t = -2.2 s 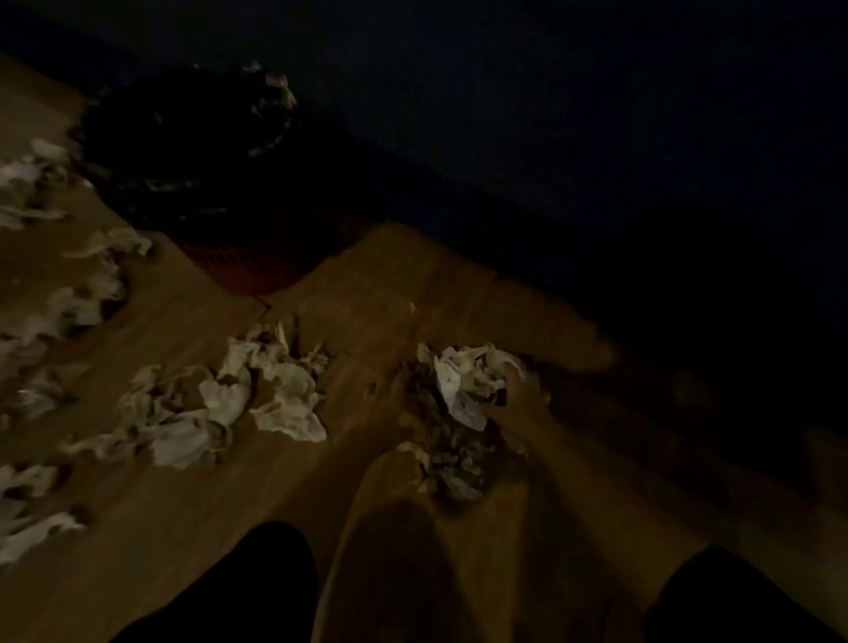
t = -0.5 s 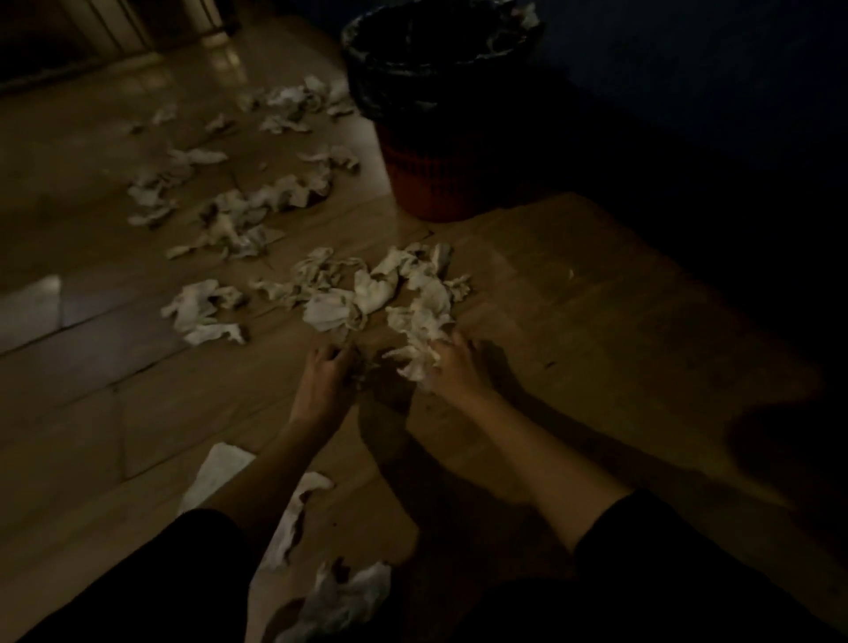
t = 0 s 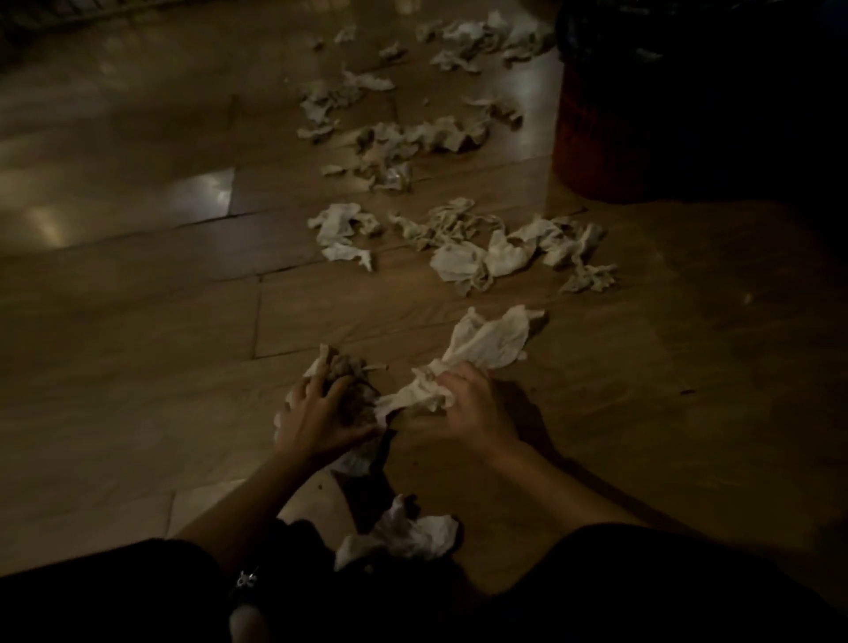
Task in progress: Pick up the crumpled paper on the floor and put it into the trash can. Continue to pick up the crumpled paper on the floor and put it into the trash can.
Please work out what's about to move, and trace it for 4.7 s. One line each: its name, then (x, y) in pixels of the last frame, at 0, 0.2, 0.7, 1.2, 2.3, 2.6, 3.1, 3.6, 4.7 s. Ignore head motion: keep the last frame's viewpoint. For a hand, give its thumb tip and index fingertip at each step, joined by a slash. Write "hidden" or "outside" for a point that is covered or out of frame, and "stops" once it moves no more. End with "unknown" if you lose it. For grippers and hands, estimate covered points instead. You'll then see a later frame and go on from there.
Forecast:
crumpled white paper wad: (424, 390) (380, 489) (426, 370) (462, 343) (628, 59) outside hidden hidden hidden
crumpled brownish paper wad: (342, 384) (349, 398) (377, 353) (430, 295) (551, 56) outside hidden hidden hidden
left hand: (376, 429)/(351, 383) (363, 434)/(357, 403) (373, 356)/(376, 338) (413, 289)/(426, 266) (534, 51)/(547, 35) outside outside (619, 221)/(624, 203) (492, 261)/(497, 245)
right hand: (453, 391)/(438, 374) (394, 498)/(379, 477) (441, 377)/(438, 337) (471, 352)/(472, 330) (661, 46)/(646, 41) outside outside (739, 232)/(722, 228) (517, 305)/(517, 304)

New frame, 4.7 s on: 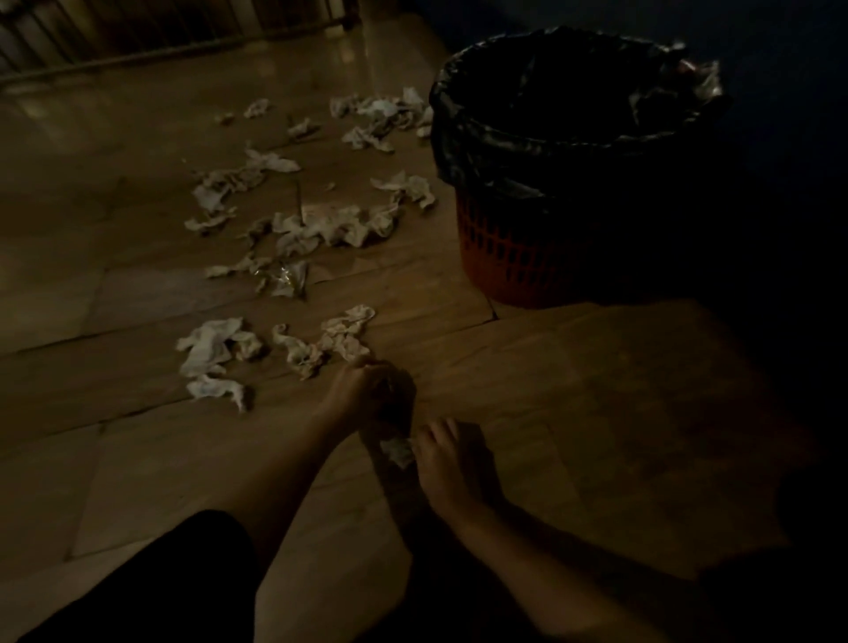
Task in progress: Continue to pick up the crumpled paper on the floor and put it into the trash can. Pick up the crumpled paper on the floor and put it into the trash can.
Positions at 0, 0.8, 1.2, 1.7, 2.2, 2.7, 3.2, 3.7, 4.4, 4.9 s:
crumpled white tissue bunch: (216, 354) (216, 354) (217, 338) (229, 351) (244, 271) (497, 40) hidden hidden hidden hidden
crumpled beige paper scraps: (341, 334) (337, 328) (291, 341) (229, 355) (288, 221) (531, 28) hidden hidden hidden hidden
crumpled beige paper bunch: (338, 225) (338, 225) (338, 225) (338, 225) (338, 225) (338, 225) (338, 225) (343, 224) (286, 219) (290, 230)
crumpled beige paper wad: (407, 188) (407, 188) (407, 188) (407, 188) (407, 188) (407, 188) (407, 188) (407, 188) (340, 195) (319, 181)
left hand: (385, 395)/(393, 373) (310, 367)/(310, 348) (209, 358)/(220, 351) (194, 380)/(196, 364) (187, 237)/(197, 230) outside (411, 62)/(422, 52) (317, 239)/(297, 206) (264, 208)/(264, 207) (273, 225)/(280, 209)
right hand: (413, 457)/(413, 454) (337, 352)/(329, 338) (306, 330)/(303, 332) (239, 359)/(227, 350) (302, 217)/(299, 218) (548, 25)/(540, 51) (478, 50)/(472, 47) (366, 221)/(397, 187) (339, 192)/(337, 199) (322, 191)/(319, 187)

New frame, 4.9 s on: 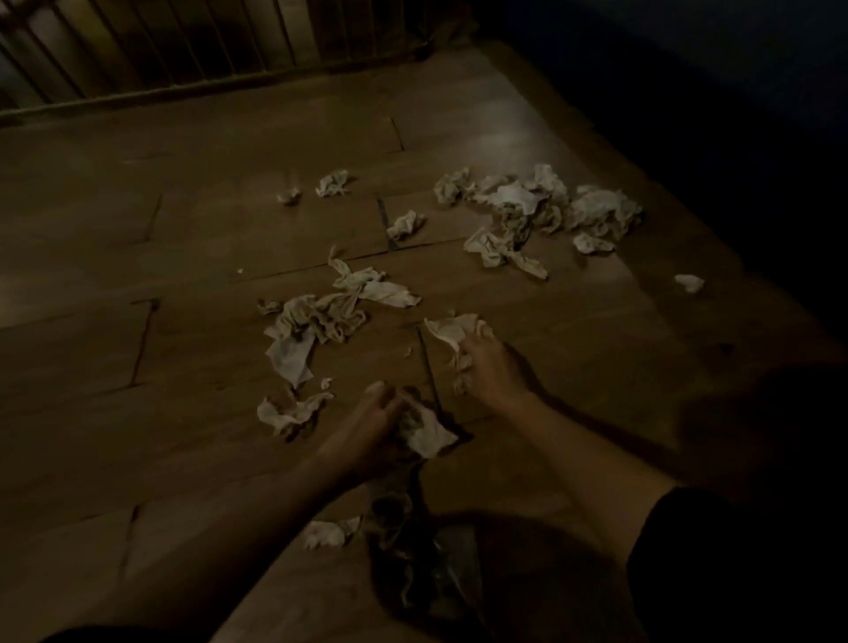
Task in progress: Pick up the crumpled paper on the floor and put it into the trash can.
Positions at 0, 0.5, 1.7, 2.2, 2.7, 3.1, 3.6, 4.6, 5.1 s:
crumpled beige paper bunch: (424, 430) (352, 399) (346, 492) (636, 316) outside hidden hidden hidden hidden
crumpled beige paper wad: (457, 337) (393, 342) (422, 524) (720, 387) outside hidden hidden hidden hidden
twisted crumpled paper bunch: (325, 313) (325, 313) (325, 313) (325, 313) (325, 313) (325, 313) (325, 313) (340, 311) (343, 315)
left hand: (410, 446)/(414, 406) (344, 417)/(355, 389) (330, 514)/(351, 487) (617, 345)/(604, 334) outside outside (262, 417)/(287, 406) (295, 338)/(304, 336) (310, 317)/(318, 301)
right hand: (472, 365)/(464, 354) (404, 363)/(396, 354) (420, 555)/(420, 536) (724, 398)/(711, 381) outside outside (320, 535)/(318, 500) (426, 330)/(427, 331) (408, 297)/(398, 296)

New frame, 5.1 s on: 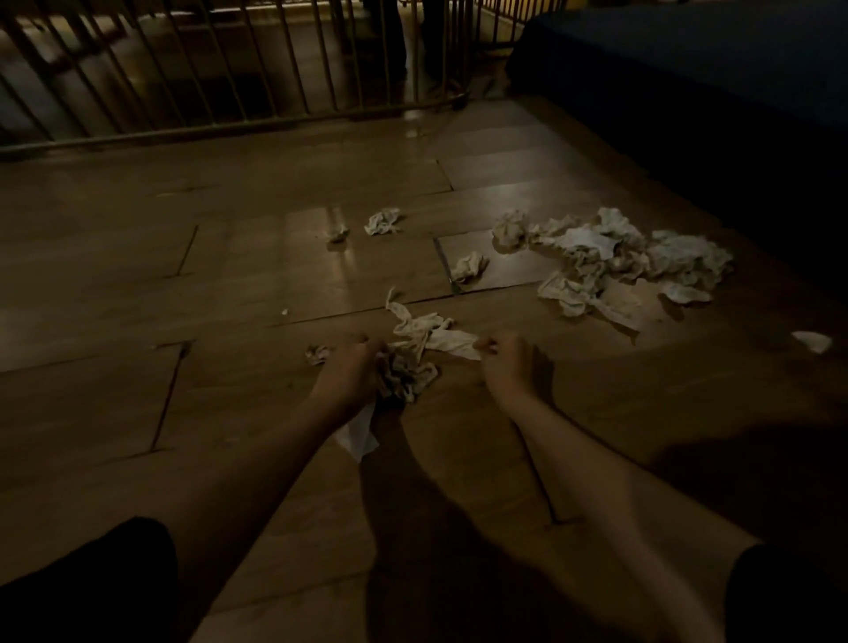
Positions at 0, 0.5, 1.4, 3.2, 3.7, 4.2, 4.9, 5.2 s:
twisted crumpled paper bunch: (403, 367) (402, 377) (359, 394) hidden hidden hidden hidden hidden
crumpled white and beige paper bunch: (587, 245) (587, 245) (587, 245) (587, 245) (587, 245) (587, 245) (603, 236) (597, 253)
crumpled beige paper wad: (689, 259) (689, 259) (689, 259) (689, 259) (689, 259) (689, 259) (664, 247) (661, 250)
left hand: (374, 370)/(383, 351) (378, 391)/(383, 380) (320, 401)/(326, 393) outside (647, 299)/(639, 271) (605, 231)/(612, 230) (595, 228)/(617, 214) (588, 234)/(603, 230)
right hand: (492, 349)/(479, 347) (438, 346)/(430, 336) (390, 408)/(377, 399) outside (784, 345)/(791, 340) (681, 270)/(675, 266) (649, 241)/(655, 249) (662, 237)/(659, 248)

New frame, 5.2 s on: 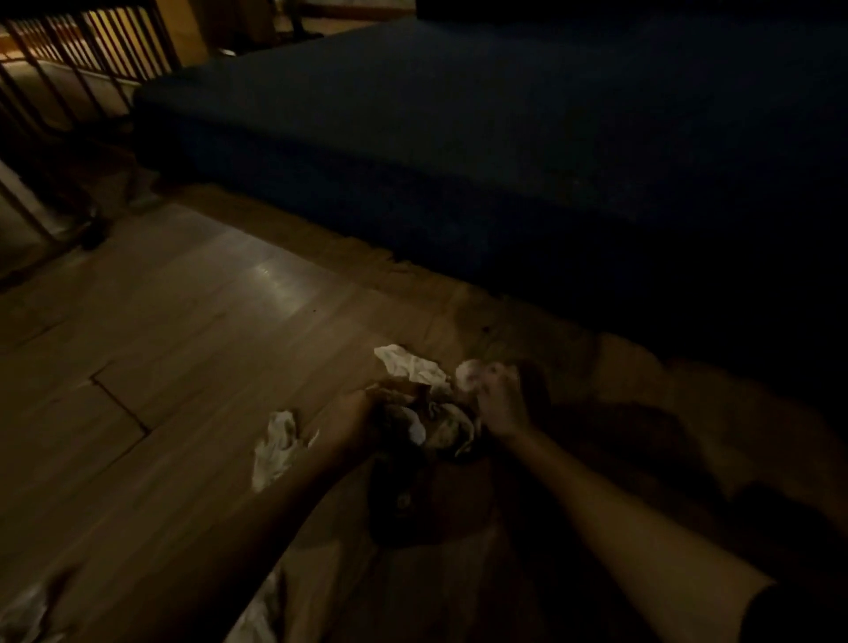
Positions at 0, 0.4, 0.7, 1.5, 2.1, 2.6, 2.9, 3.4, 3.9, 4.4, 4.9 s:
crumpled white and beige paper bunch: (408, 424) (303, 431) (331, 442) (285, 486) outside outside hidden hidden hidden hidden hidden
crumpled beige paper wad: (468, 378) (402, 374) (436, 387) (355, 454) outside outside hidden hidden hidden hidden hidden
small crumpled paper piece: (258, 613) (258, 613) (258, 613) (258, 613) (258, 613) (258, 613) (258, 613) (258, 613) (298, 587) (511, 393) (379, 443)
left hand: (388, 422)/(399, 401) (314, 464)/(296, 419) (335, 464)/(323, 427) (270, 502)/(293, 466) outside outside outside (198, 543)/(215, 498) (244, 554)/(263, 497) (434, 420)/(445, 388) (248, 488)/(250, 443)
right hand: (468, 381)/(467, 382) (408, 397)/(401, 381) (449, 398)/(435, 382) (357, 492)/(353, 479) outside outside outside (376, 548)/(366, 512) (281, 613)/(294, 610) (514, 388)/(513, 393) (364, 447)/(371, 452)

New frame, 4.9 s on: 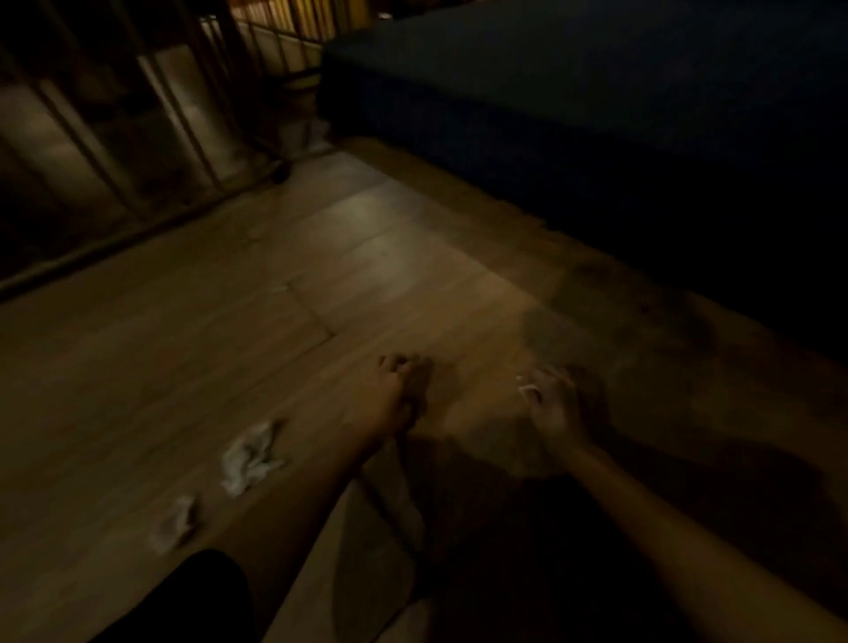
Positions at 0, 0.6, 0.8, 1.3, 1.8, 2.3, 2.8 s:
small crumpled paper piece: (530, 388) (263, 493) (159, 536) outside (308, 545) (499, 293) outside
small crumpled white paper: (250, 457) (99, 554) (33, 580) (108, 571) (82, 606) (319, 344) outside
left hand: (422, 395)/(423, 359) (120, 541)/(134, 524) outside/(7, 558) (143, 585)/(137, 528) (96, 613)/(110, 605) (330, 342)/(332, 352) outside
right hand: (521, 387)/(521, 395) (268, 486)/(269, 490) (164, 530)/(158, 516) outside outside (504, 293)/(510, 301) outside

